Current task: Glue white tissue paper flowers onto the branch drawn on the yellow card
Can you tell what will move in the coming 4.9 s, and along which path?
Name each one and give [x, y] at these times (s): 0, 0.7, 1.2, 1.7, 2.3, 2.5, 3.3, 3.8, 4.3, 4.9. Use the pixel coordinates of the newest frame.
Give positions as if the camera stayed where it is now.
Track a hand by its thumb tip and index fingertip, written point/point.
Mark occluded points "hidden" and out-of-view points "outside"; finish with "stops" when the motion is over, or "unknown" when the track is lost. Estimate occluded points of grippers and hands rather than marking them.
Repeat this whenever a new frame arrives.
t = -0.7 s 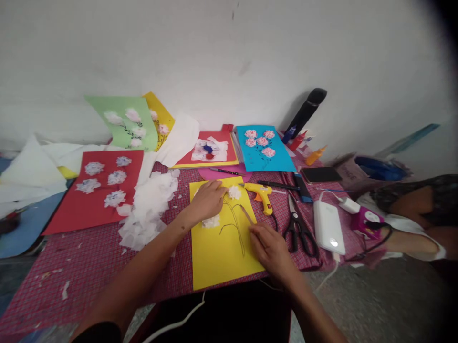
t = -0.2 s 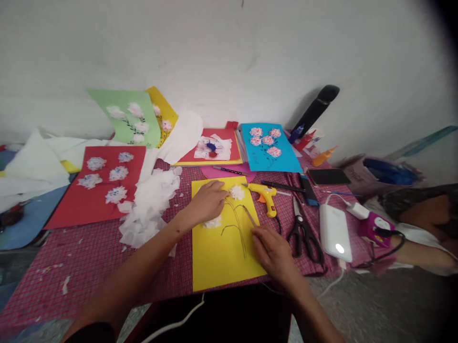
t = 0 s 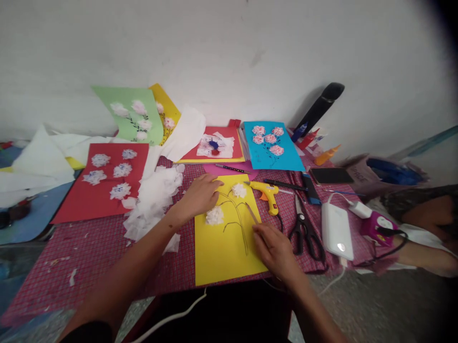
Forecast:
yellow hot glue gun: [268, 194] [268, 194] [268, 194] [268, 194] [268, 194] [268, 194] [267, 193] [238, 170] [216, 181] [221, 182]
thin wooden stick: [255, 219] [259, 218] [249, 218] [242, 212] [248, 219] [256, 228] [244, 239] stops
left hand: [217, 192]/[224, 186] [227, 192]/[235, 191] [173, 197]/[180, 190] [164, 230]/[170, 220] [166, 232]/[172, 225] [170, 234]/[171, 231] [168, 232]/[169, 233] [203, 224]/[205, 220] [198, 223]/[200, 221] [196, 224]/[199, 222]
right hand: [257, 237]/[252, 230] [261, 237]/[256, 230] [248, 234]/[242, 226] [237, 218]/[233, 210] [247, 237]/[241, 226] [259, 248]/[251, 239] [268, 203]/[270, 203] [239, 185]/[250, 186] [226, 191]/[234, 191] [233, 192]/[238, 192]

